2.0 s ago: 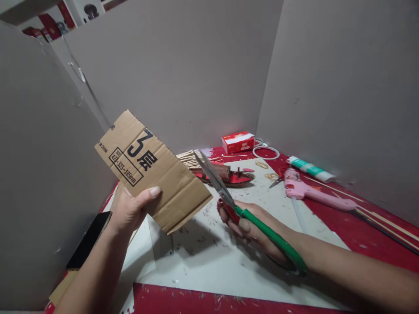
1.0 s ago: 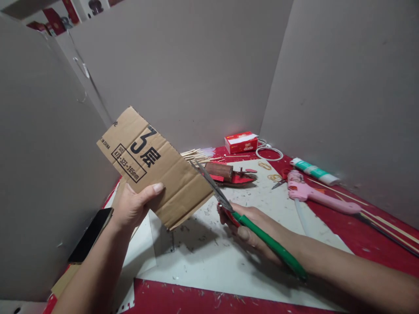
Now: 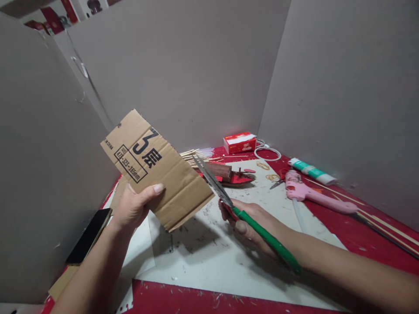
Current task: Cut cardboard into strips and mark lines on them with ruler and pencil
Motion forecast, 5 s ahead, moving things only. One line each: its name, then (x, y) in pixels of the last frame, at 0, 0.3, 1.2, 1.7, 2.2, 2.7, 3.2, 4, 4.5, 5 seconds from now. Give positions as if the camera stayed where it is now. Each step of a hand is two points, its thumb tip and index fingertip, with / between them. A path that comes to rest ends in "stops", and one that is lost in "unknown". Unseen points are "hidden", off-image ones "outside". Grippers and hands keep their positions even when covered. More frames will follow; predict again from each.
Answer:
cardboard piece with black printing: (156, 170) (159, 172) (220, 214) (218, 256) (213, 223) (209, 176) (214, 235) (211, 250) stops
scissors with green and orange handles: (229, 202) (228, 207) (266, 186) (239, 212) (261, 160) (275, 161) (235, 178) (251, 202) (273, 223) (265, 220)
left hand: (164, 185)/(157, 161) (165, 186)/(157, 160) (221, 237)/(225, 218) (193, 207)/(195, 197) (170, 179)/(168, 179) (182, 189)/(179, 186) (185, 228)/(181, 232) (230, 272)/(215, 220) (215, 252)/(198, 207) (216, 256)/(198, 209)
right hand: (232, 226)/(232, 226) (225, 231)/(234, 231) (237, 207)/(222, 201) (224, 240)/(221, 240) (248, 175)/(239, 191) (242, 176)/(241, 174) (220, 196)/(227, 202) (259, 216)/(280, 216) (278, 234)/(284, 229) (201, 238)/(198, 205)

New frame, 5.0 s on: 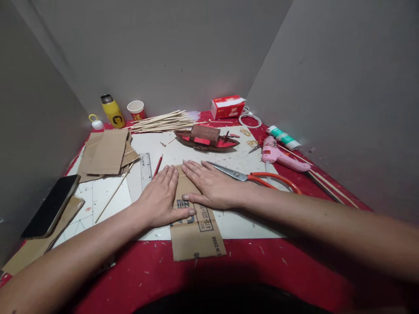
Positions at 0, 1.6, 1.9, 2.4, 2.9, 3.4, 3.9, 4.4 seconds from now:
cardboard piece with black printing: (194, 208) (168, 243) (165, 244) (180, 217) (208, 208) (206, 212) (196, 206) (196, 206)
left hand: (196, 212)/(179, 172) (175, 175)/(175, 169) (170, 178)/(171, 169) (168, 159)/(167, 165) (182, 173)/(173, 152) (215, 270)/(216, 220) (200, 253)/(207, 223) (193, 245)/(204, 226)
right hand: (182, 199)/(179, 169) (269, 192)/(260, 186) (262, 191)/(262, 188) (254, 186)/(264, 184) (252, 190)/(263, 192) (190, 196)/(178, 173) (183, 195)/(175, 173) (185, 207)/(178, 181)

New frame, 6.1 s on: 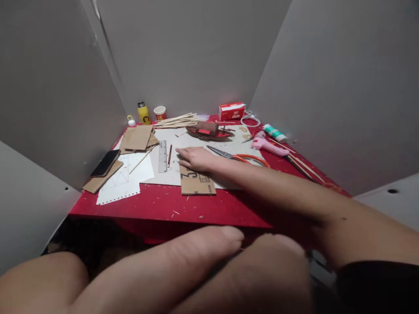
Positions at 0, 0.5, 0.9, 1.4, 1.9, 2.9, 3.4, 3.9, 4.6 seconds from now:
red pencil: (170, 156) (168, 161) (185, 165) (213, 172) (209, 175) (215, 171) (214, 176) (217, 177) (227, 166)
clear plastic ruler: (162, 156) (162, 156) (164, 158) (167, 155) (163, 155) (175, 161) (181, 146) (182, 149) (188, 143)
right hand: (181, 165)/(178, 157) (169, 161)/(166, 155) unknown

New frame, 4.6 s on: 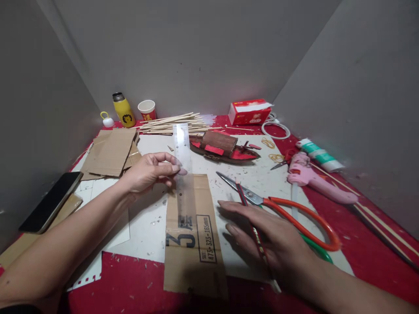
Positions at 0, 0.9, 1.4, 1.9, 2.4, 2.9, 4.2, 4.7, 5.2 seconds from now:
scissors with green and orange handles: (259, 201) (255, 198) (273, 189) (282, 191) stops
red pencil: (257, 234) (259, 194) (286, 177) (239, 227) (234, 233) (237, 253) (228, 229) stops
clear plastic ruler: (184, 173) (185, 178) (180, 186) (175, 185) (171, 182) (171, 194) stops
left hand: (181, 169)/(176, 166) (182, 166)/(177, 167) (192, 174)/(193, 178) (183, 183)/(189, 178) (188, 201)/(187, 175) (190, 220)/(187, 186) (195, 244)/(193, 197) stops
right hand: (233, 222)/(222, 208) (254, 194)/(236, 180) (270, 180)/(258, 171) (223, 231)/(210, 208) (218, 240)/(206, 214) (219, 250)/(206, 229) stops

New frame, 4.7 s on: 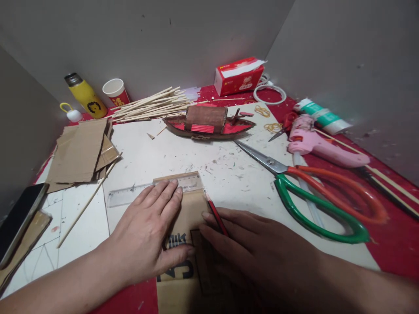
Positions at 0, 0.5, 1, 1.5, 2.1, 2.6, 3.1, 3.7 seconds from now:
red pencil: (221, 227) (222, 226) (211, 185) (199, 138) (200, 145) (201, 145) (203, 149) (201, 150)

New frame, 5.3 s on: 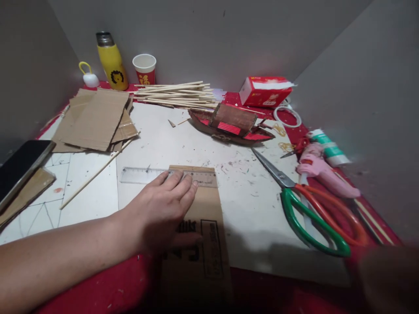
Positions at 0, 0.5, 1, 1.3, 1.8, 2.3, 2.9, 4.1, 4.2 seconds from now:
red pencil: hidden hidden (335, 186) (256, 149) (252, 165) (247, 168) (246, 167) (334, 253) (340, 258)
clear plastic ruler: (168, 177) (168, 177) (168, 177) (168, 177) (167, 191) stops
left hand: (199, 237)/(196, 185) (198, 236)/(194, 195) (198, 235)/(195, 192) (200, 237)/(195, 194) (198, 234)/(196, 200) (197, 234)/(195, 197) (196, 234)/(195, 196) (185, 211)/(188, 189) (181, 203)/(183, 185)

